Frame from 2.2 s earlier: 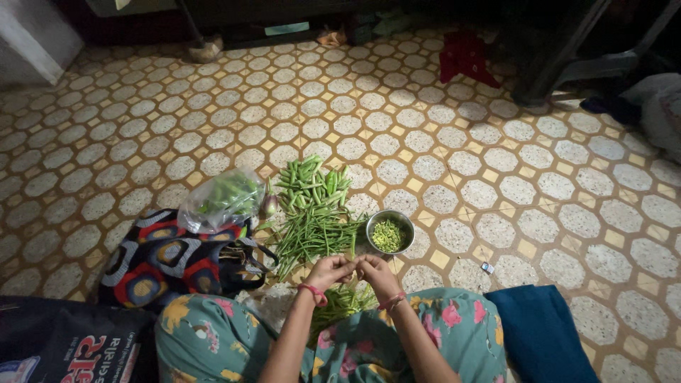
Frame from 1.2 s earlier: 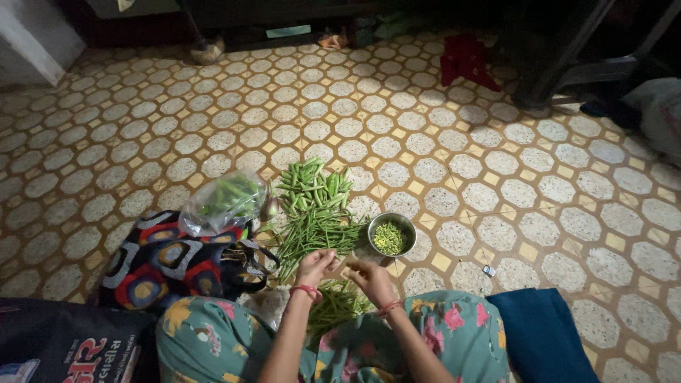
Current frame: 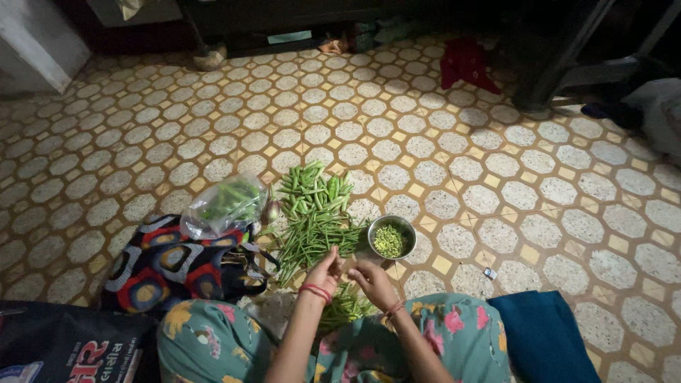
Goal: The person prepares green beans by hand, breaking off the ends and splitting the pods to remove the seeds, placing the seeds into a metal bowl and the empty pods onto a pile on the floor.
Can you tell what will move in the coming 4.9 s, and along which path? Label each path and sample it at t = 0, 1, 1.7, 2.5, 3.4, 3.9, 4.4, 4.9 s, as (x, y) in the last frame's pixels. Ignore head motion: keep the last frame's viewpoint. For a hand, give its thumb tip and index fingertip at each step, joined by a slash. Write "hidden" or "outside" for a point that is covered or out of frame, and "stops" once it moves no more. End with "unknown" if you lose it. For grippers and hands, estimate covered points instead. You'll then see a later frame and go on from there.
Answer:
left hand: (334, 249)/(338, 249) (352, 261)/(354, 258) (350, 263)/(353, 259) (329, 247)/(359, 252) (285, 247)/(291, 244) (272, 238)/(282, 241) (279, 245)/(281, 236) (287, 251)/(288, 242)
right hand: (352, 271)/(352, 271) (360, 263)/(358, 265) (360, 263)/(358, 265) (371, 261)/(359, 264) (389, 249)/(384, 249) (334, 225)/(337, 225) (312, 243)/(316, 240) (301, 250)/(301, 246)

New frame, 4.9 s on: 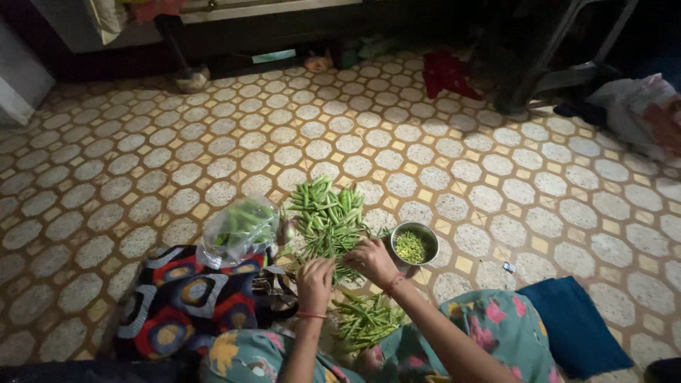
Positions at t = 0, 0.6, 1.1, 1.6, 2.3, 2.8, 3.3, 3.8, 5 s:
green bean pod: (338, 259) (352, 266) (351, 270) (345, 280) (350, 271) (348, 275) (352, 274) stops
left hand: (333, 267)/(332, 257) (342, 275)/(340, 271) (348, 275)/(346, 270) (327, 265)/(329, 262) (343, 274)/(345, 268) (343, 272)/(343, 270) (345, 274)/(346, 271) (345, 273)/(349, 279) (346, 277)/(353, 280)
right hand: (347, 263)/(347, 259) (365, 269)/(362, 264) (355, 271)/(357, 270) (359, 277)/(357, 282) (352, 274)/(353, 273) (352, 280)/(353, 273) (356, 278)/(356, 271) (357, 279)/(356, 272) (358, 281)/(356, 277)

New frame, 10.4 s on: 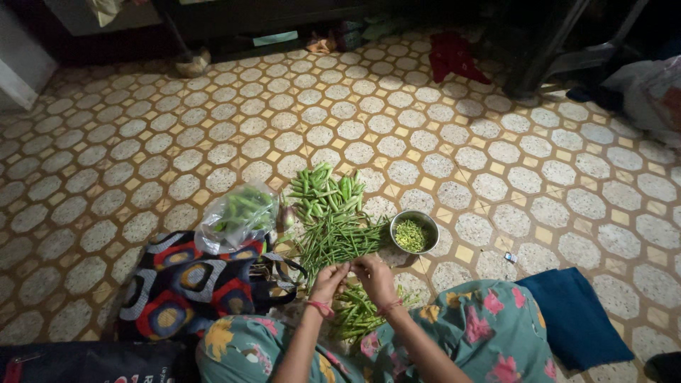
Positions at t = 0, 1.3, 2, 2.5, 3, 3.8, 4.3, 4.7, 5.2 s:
green bean pod: (350, 265) (355, 268) (348, 266) (349, 263) (366, 254) (390, 254) hidden hidden hidden
left hand: (345, 265)/(348, 270) (351, 278)/(354, 279) (343, 262)/(347, 272) (341, 264)/(347, 263) (363, 253)/(364, 257) (379, 255)/(384, 251) (348, 254)/(383, 246) (340, 259)/(374, 245) (346, 257)/(373, 248)
right hand: (354, 268)/(354, 264) (361, 260)/(359, 259) (353, 268)/(353, 265) (355, 262)/(352, 257) (373, 259)/(373, 252) (409, 247)/(400, 247) (403, 256)/(394, 252) (401, 253)/(394, 248) (377, 276)/(379, 269)

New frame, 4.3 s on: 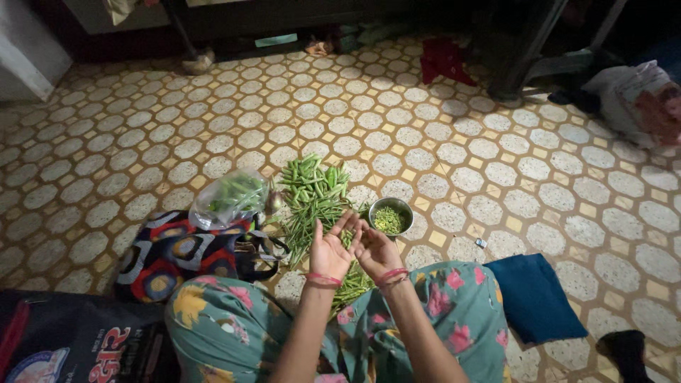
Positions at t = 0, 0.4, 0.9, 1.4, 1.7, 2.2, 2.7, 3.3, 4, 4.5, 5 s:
left hand: (317, 219)/(350, 213) (311, 222)/(343, 214) (319, 225)/(345, 219) (346, 230)/(349, 229) (351, 234)/(354, 233) (338, 233)/(340, 230) (310, 227)/(324, 225) (318, 229)/(339, 230) (284, 227)/(300, 232) (311, 234)/(313, 221) (319, 242)/(320, 242)
right hand: (372, 228)/(364, 223) (368, 223)/(364, 219) (344, 241)/(347, 235) (361, 227)/(360, 224) (359, 230)/(361, 224) (354, 235)/(356, 230) (363, 230)/(365, 232) (369, 237)/(360, 237) (343, 232)/(345, 235) (330, 238)/(332, 237) (336, 230)/(339, 228)

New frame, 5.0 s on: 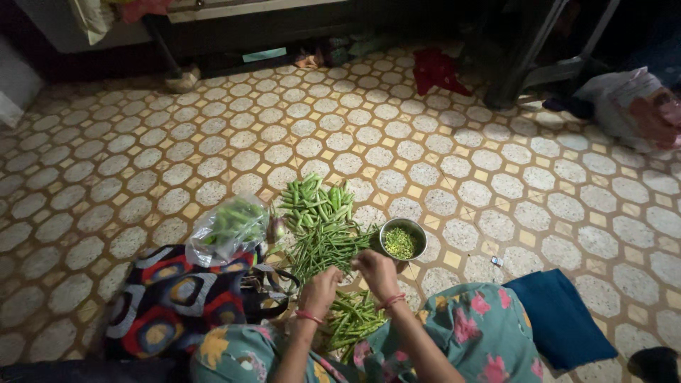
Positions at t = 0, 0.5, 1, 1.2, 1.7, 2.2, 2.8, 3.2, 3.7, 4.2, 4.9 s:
green bean pod: (347, 270) (333, 269) (358, 265) (361, 269) (362, 265) (364, 265) (365, 263) (362, 260) (370, 242) (364, 260) (372, 262)
left hand: (336, 275)/(336, 274) (326, 265)/(326, 265) (357, 271)/(355, 269) (358, 269)/(356, 267) (359, 266)/(357, 264) (360, 265)/(356, 262) (356, 263)/(352, 262) (349, 262)/(344, 260) (362, 270)/(355, 263) (361, 258)/(357, 260) (363, 268)/(367, 269)
right hand: (354, 262)/(356, 259) (375, 256)/(375, 244) (371, 246)/(357, 251) (400, 232)/(388, 234) (368, 259)/(366, 261) (370, 256)/(368, 258) (381, 252)/(377, 259) (382, 254)/(379, 254) (381, 247)/(373, 242) (372, 268)/(372, 259) (384, 255)/(376, 251)

